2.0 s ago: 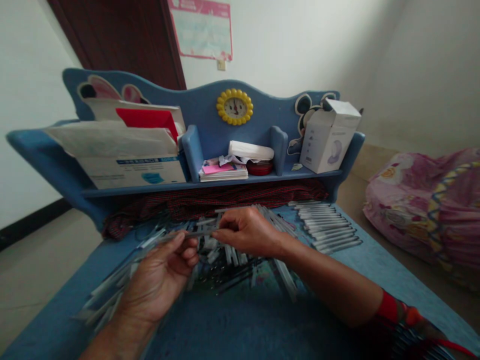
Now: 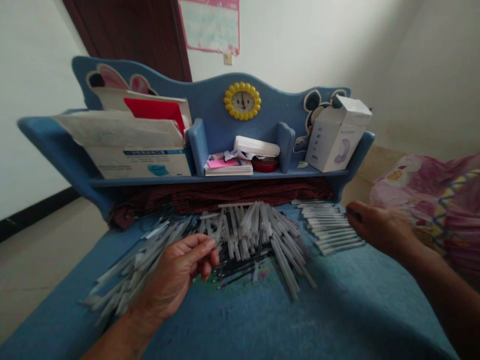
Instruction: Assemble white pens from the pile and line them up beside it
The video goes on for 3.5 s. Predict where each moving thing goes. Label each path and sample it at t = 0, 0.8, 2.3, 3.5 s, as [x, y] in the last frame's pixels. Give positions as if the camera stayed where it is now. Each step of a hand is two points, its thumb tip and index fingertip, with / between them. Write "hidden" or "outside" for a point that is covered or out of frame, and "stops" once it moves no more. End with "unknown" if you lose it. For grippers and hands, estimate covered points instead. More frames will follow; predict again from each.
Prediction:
translucent white pen: [354, 213] [279, 248] [268, 249] [236, 247]
left hand: [218, 244]/[217, 253] [208, 260]/[209, 265] [219, 258]/[218, 258] [217, 256]/[218, 252]
right hand: [347, 215]/[348, 217] [289, 252]/[290, 249] [279, 248]/[281, 250] [260, 239]/[260, 238]

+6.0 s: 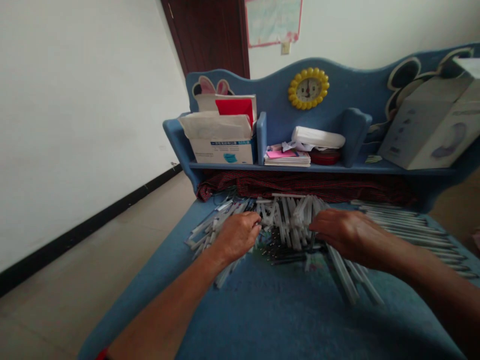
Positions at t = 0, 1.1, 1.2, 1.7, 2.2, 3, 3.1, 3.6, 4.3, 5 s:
translucent white pen barrel: hidden hidden hidden hidden [257, 221] [256, 215] [256, 215] [257, 215] [244, 200] [248, 203]
black pen refill: hidden hidden hidden hidden hidden [285, 274] [284, 273] [283, 262] hidden hidden
left hand: [259, 227]/[260, 229] [253, 234]/[252, 238] [254, 236]/[251, 238] [256, 232]/[254, 237] [258, 209]/[257, 215] [253, 210]/[256, 211] [253, 210]/[256, 211] [255, 212]/[258, 212] [237, 201]/[236, 200] [240, 202]/[238, 203]

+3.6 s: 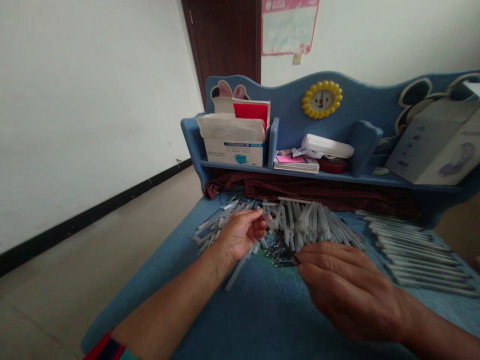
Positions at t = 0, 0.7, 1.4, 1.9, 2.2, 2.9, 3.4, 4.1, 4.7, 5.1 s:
translucent white pen barrel: [265, 215] [253, 200] [256, 203] [263, 208] [266, 214] [270, 248] [269, 247] [270, 251] [273, 244] [264, 224]
small pen end piece: hidden hidden [263, 232] [284, 225] [283, 219] [290, 213] [287, 218] [286, 223] [287, 217] hidden
left hand: [262, 212]/[266, 213] [246, 200]/[245, 199] [248, 202]/[247, 202] [255, 205]/[253, 204] [261, 209]/[262, 208] [283, 231]/[293, 232] [282, 230]/[292, 232] [283, 232]/[285, 237] [283, 229]/[285, 235] [268, 213]/[271, 217]
right hand: [317, 283]/[298, 282] [277, 226]/[278, 219] [268, 233]/[267, 238] [283, 225]/[288, 227] [285, 224]/[282, 216] [291, 210]/[292, 208] [288, 215]/[291, 215] [285, 216]/[287, 219] [288, 211]/[283, 214] [306, 233]/[306, 239]

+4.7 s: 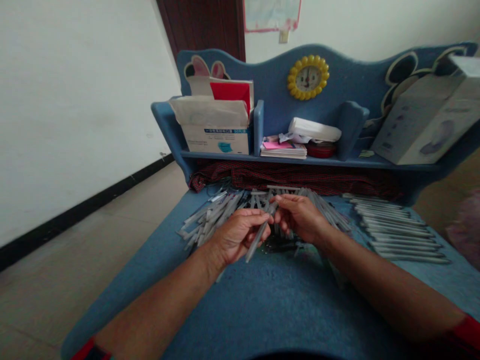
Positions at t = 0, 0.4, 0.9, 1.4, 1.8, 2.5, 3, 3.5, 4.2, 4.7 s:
translucent white pen barrel: [259, 234] [249, 215] [254, 213] [254, 212] [255, 211] [257, 211] [254, 208] stops
black pen refill: hidden hidden [297, 240] [297, 241] [289, 242] [275, 234] [274, 231] [274, 226] hidden hidden
left hand: [269, 218]/[271, 223] [253, 203]/[257, 206] [255, 203]/[258, 206] [255, 204]/[257, 208] [253, 203]/[255, 206] [256, 205]/[256, 208] [257, 203]/[256, 207] [254, 202]/[254, 204] stops
right hand: [274, 199]/[270, 203] [293, 220]/[293, 226] [315, 239]/[314, 245] [314, 238]/[310, 242] [296, 247]/[293, 251] [273, 238]/[274, 236] [274, 239]/[275, 230] [274, 225]/[275, 219] [272, 233]/[278, 232] [273, 225]/[278, 238]

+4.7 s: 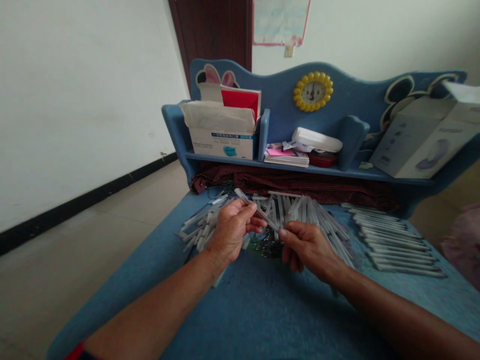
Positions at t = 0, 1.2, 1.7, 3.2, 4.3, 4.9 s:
translucent white pen barrel: [257, 210] [257, 209] [258, 206] [265, 220] [282, 219] [403, 252]
left hand: [260, 206]/[259, 208] [259, 204]/[258, 206] [260, 204]/[259, 204] [256, 201]/[259, 206] [274, 210]/[276, 213] [280, 220]/[282, 221]
right hand: [277, 231]/[281, 244] [278, 229]/[278, 241] [279, 232]/[282, 245] [277, 236]/[283, 252] [288, 232]/[287, 231] [405, 241]/[405, 248]

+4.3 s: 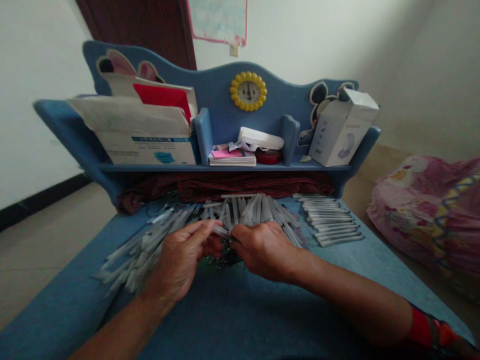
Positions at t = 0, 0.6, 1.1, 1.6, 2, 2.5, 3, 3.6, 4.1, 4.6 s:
translucent white pen barrel: [223, 233] [340, 231] [339, 241] [342, 244] stops
translucent white pen barrel: hidden hidden hidden hidden hidden [176, 294] [195, 265] [189, 236] [193, 233] [221, 245]
black pen refill: hidden hidden hidden hidden hidden hidden [244, 261] [212, 309] [216, 297] [226, 266]
left hand: [217, 224]/[223, 225] [226, 233]/[230, 233] [211, 225]/[215, 224] [209, 231]/[213, 228] [202, 239]/[202, 245] [190, 273]/[185, 278] [190, 270]/[186, 278] [190, 220]/[185, 230] [191, 221]/[189, 228] [212, 230]/[216, 237]
right hand: [236, 243]/[237, 241] [339, 222]/[340, 227] [341, 225]/[340, 231] unknown

